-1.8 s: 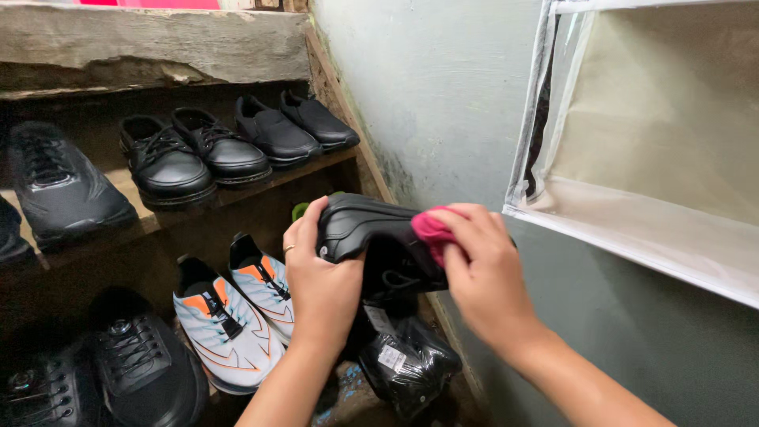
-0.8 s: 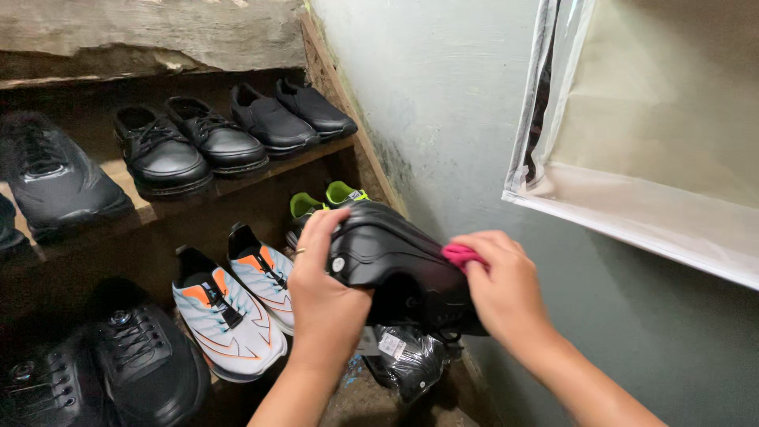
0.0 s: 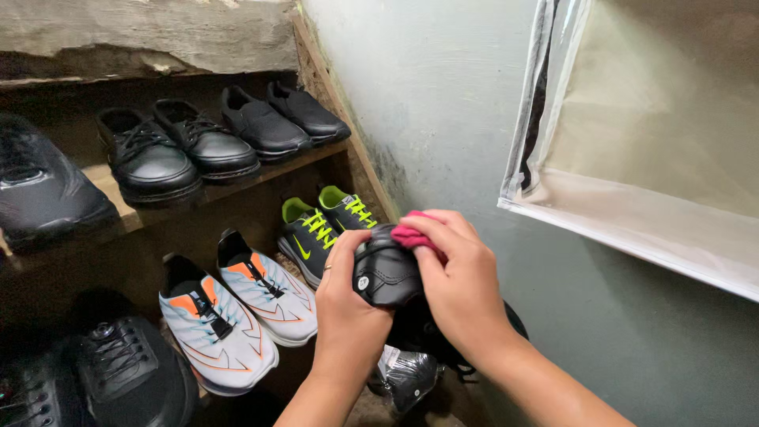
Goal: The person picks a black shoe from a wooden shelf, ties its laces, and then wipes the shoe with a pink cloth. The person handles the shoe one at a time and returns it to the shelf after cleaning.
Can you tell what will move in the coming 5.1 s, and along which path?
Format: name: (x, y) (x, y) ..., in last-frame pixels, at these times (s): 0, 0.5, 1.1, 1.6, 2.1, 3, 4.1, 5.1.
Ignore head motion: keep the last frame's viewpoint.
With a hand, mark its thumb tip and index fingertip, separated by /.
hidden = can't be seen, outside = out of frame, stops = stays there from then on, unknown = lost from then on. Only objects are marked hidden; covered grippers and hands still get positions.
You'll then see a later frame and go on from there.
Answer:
black lace-up sneaker with tag: (406, 285) (402, 257) (418, 321) (396, 265) (399, 278) (388, 252) (384, 266) (381, 235)
pink cloth: (412, 235) (470, 248) (464, 293) (478, 249) (389, 211) (481, 226) (493, 224) (347, 295)
left hand: (395, 281)/(370, 234) (353, 240)/(323, 196) (389, 277)/(359, 230) (366, 237)/(325, 194) (397, 253)/(351, 199) (327, 223)/(296, 210) (296, 240)/(298, 251) (300, 265)/(344, 293)
right hand: (425, 255)/(413, 233) (475, 247)/(463, 234) (471, 291)/(454, 277) (485, 256)/(465, 239) (412, 232)/(389, 216) (483, 234)/(469, 214) (497, 231)/(484, 213) (374, 330)/(343, 307)

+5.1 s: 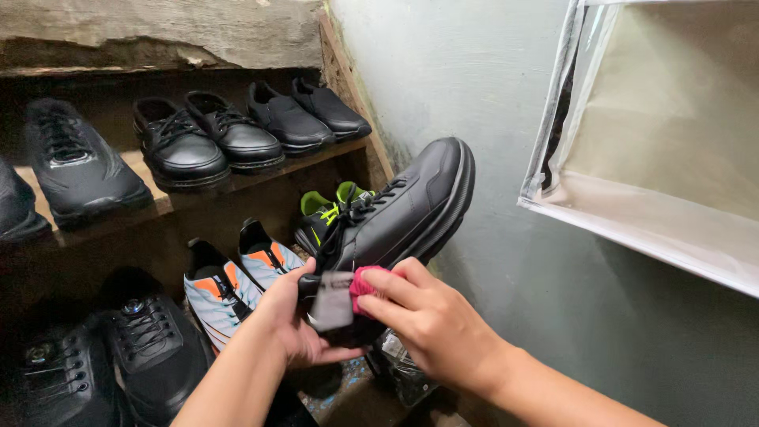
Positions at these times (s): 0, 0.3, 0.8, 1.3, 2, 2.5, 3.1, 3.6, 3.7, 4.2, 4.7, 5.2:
black lace-up sneaker with tag: (397, 231) (380, 236) (391, 251) (394, 263) (389, 258) (389, 266) (387, 242) (377, 235) (379, 234) (393, 259) (381, 229) (384, 265)
pink cloth: (366, 286) (464, 179) (418, 212) (408, 215) (386, 212) (387, 200) (464, 216) (444, 210) (468, 213) (419, 216) (508, 258) (494, 172)
left hand: (318, 256)/(358, 286) (305, 246)/(344, 273) (312, 250)/(339, 290) (316, 235)/(321, 245) (351, 244)/(329, 207) (381, 247)/(358, 196) (325, 222)/(300, 190) (323, 218)/(298, 186) (320, 220)/(296, 186) (354, 237)/(334, 196) (308, 225)/(282, 181) (328, 280)/(325, 264)
right hand: (392, 321)/(363, 297) (477, 196)/(455, 172) (440, 231)/(419, 216) (439, 251)/(413, 225) (412, 237)/(389, 215) (413, 232)/(391, 216) (481, 240)/(462, 225) (461, 233)/(443, 218) (475, 226)/(457, 214) (436, 228)/(414, 219) (493, 249)/(486, 229) (463, 199)/(445, 164)

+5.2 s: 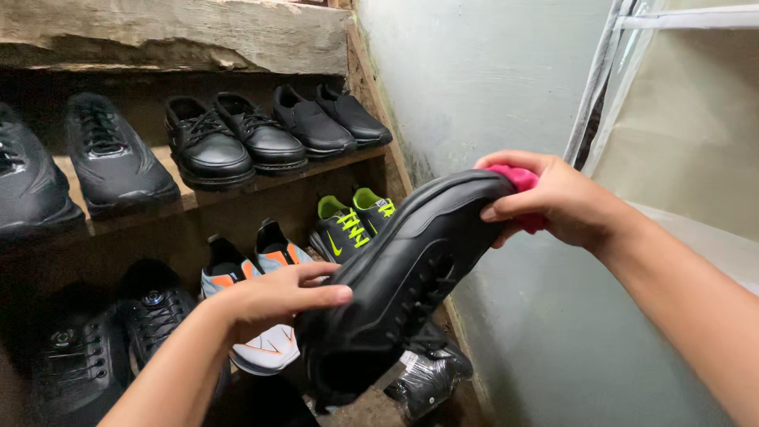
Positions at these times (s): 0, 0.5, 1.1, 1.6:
black lace-up sneaker with tag: (403, 275) (405, 329) (429, 331) (422, 305)
pink cloth: (519, 190) (456, 206) (427, 195) (448, 203)
left hand: (348, 286)/(343, 271) (415, 300)/(441, 238) (439, 278)/(412, 213) (446, 290)/(412, 200)
right hand: (487, 215)/(470, 179) (466, 260)/(422, 225) (441, 221)/(411, 191) (461, 206)/(431, 191)

